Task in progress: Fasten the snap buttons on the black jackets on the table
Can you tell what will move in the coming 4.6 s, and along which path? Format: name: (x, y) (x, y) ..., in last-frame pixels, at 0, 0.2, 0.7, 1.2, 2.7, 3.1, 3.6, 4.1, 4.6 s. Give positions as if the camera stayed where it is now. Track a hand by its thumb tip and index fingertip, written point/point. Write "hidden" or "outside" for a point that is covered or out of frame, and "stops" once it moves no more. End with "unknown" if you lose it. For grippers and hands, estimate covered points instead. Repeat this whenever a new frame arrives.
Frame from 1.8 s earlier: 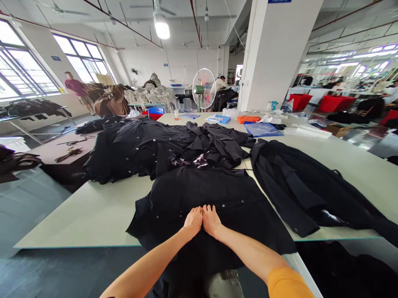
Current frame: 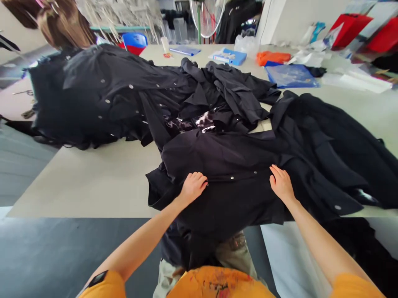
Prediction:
left hand: (207, 183)/(208, 181) (199, 184)/(199, 181) (188, 174)/(192, 170) (175, 174)/(181, 168) (198, 206)/(202, 192) (198, 208)/(200, 193) (197, 209)/(201, 193) (197, 205)/(200, 191) (196, 197)/(200, 191)
right hand: (272, 176)/(270, 167) (267, 175)/(263, 168) (214, 198)/(206, 190) (213, 202)/(205, 191) (201, 204)/(200, 190) (201, 205)/(199, 191) (203, 207)/(199, 193) (204, 202)/(199, 189) (201, 193)/(197, 185)

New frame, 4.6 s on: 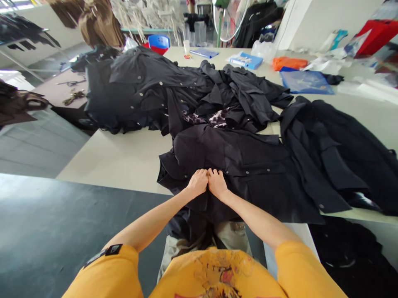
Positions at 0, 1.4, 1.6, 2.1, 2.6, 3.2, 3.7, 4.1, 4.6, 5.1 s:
black jacket with snap buttons: (235, 172) (229, 174) (229, 175) (226, 176) (225, 176) (226, 177) stops
left hand: (205, 182)/(209, 177) (180, 172)/(186, 168) (179, 174)/(186, 166) (175, 171)/(183, 166) (174, 178)/(180, 173) (175, 182)/(181, 180) (177, 186)/(183, 180) (178, 190)/(184, 179) (177, 191)/(182, 179) (177, 192)/(181, 181)
right hand: (210, 179)/(207, 172) (189, 190)/(183, 181) (189, 192)/(182, 183) (187, 195)/(181, 185) (185, 190)/(181, 183) (185, 193)/(179, 183) (184, 192)/(180, 182) (181, 190)/(179, 178) stops

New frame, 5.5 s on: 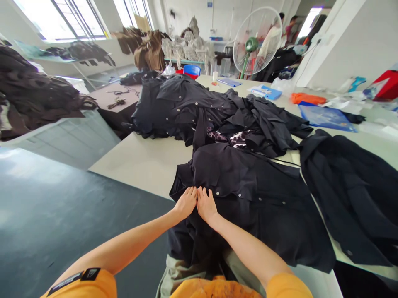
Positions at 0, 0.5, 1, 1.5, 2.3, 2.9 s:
left hand: (193, 201)/(198, 191) (194, 200)/(199, 191) (193, 201)/(197, 194) (195, 199)/(198, 195) (193, 200)/(197, 196) (196, 191)/(197, 189)

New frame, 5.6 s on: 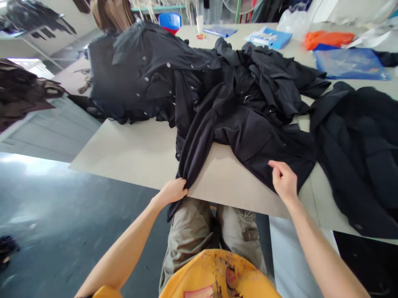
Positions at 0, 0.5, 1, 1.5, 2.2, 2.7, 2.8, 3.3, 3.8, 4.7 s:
black jacket with snap buttons: (239, 128) (244, 137) (242, 137) (243, 141) (243, 140) (245, 141) (244, 141) (246, 144) (247, 145) (243, 141)
left hand: (186, 190)/(184, 191) (201, 156)/(199, 162) (190, 164)/(191, 163) (207, 216)/(211, 204) (207, 197)/(205, 195) (228, 212)/(234, 208) (229, 210)/(236, 206) (215, 227)/(226, 228) (215, 225)/(220, 227) (214, 219)/(213, 219)
right hand: (275, 167)/(268, 162) (229, 191)/(222, 186) (217, 212)/(219, 215) (219, 206)/(212, 210) (238, 220)/(236, 215) (232, 216)/(225, 212) (234, 214)/(227, 211) (261, 204)/(251, 200) (230, 225)/(217, 216) (212, 222)/(212, 221)

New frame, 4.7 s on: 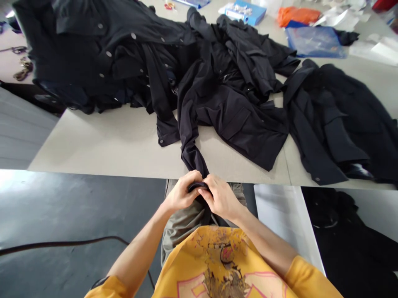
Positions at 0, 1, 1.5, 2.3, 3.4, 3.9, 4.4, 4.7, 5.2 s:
black jacket with snap buttons: (223, 113) (222, 111) (223, 110) (223, 108) (222, 111) (198, 139) (202, 153) (200, 153) (210, 96)
left hand: (203, 187)/(202, 188) (205, 182)/(209, 180) (207, 179)/(208, 183) (207, 177)/(208, 179) unknown
right hand: (201, 189)/(201, 189) (205, 181)/(207, 182) (207, 178)/(207, 181) (207, 177)/(207, 178) (234, 171)/(234, 160) unknown

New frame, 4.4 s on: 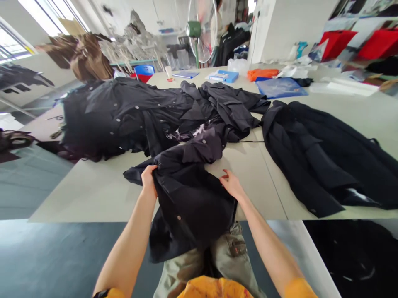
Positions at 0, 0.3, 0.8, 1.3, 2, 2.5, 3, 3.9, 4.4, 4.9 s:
black jacket with snap buttons: (190, 190) (186, 192) (178, 151) (178, 166) (184, 173) (184, 170) (181, 172) stops
right hand: (221, 178)/(221, 171) (200, 159)/(200, 161) (222, 59)/(235, 79) (244, 176)/(242, 178) (240, 196)/(225, 193) (222, 206)/(220, 198) (213, 226)/(203, 244) (210, 214)/(209, 222) (200, 213)/(200, 205) (203, 215)/(203, 222)

